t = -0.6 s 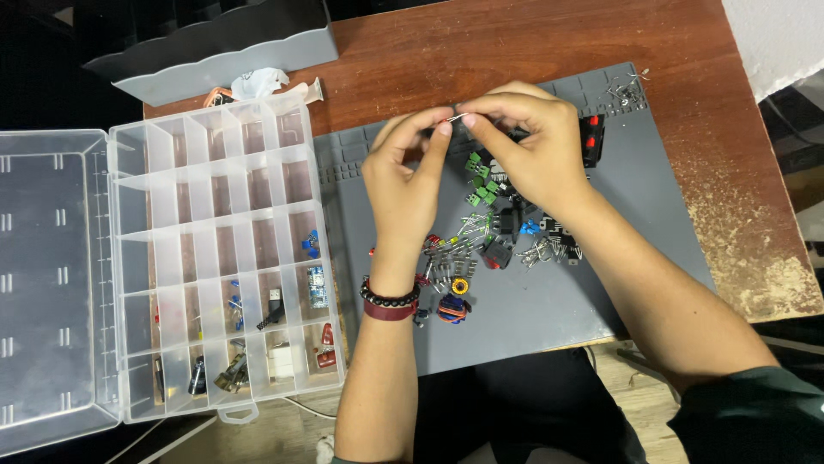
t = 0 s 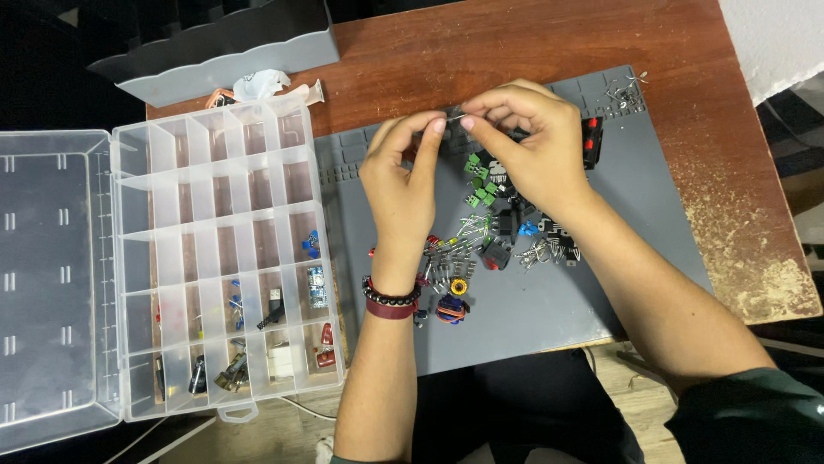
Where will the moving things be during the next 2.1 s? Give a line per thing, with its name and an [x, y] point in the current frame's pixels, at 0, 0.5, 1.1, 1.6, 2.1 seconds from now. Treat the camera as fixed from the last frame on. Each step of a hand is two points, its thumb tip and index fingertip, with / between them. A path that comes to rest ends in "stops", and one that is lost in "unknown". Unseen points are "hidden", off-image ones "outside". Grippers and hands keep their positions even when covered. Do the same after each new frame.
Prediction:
small red LED with wire leads: [448, 120] [450, 121] [443, 120] [414, 112] hidden
left hand: [437, 123]/[446, 119] [442, 123]/[448, 124] [447, 125]/[449, 110] [421, 120]/[425, 110] [457, 135]/[444, 122]
right hand: [465, 119]/[465, 108] [463, 121]/[465, 123] [455, 133]/[456, 127] [463, 124]/[459, 114] [460, 129]/[453, 117]

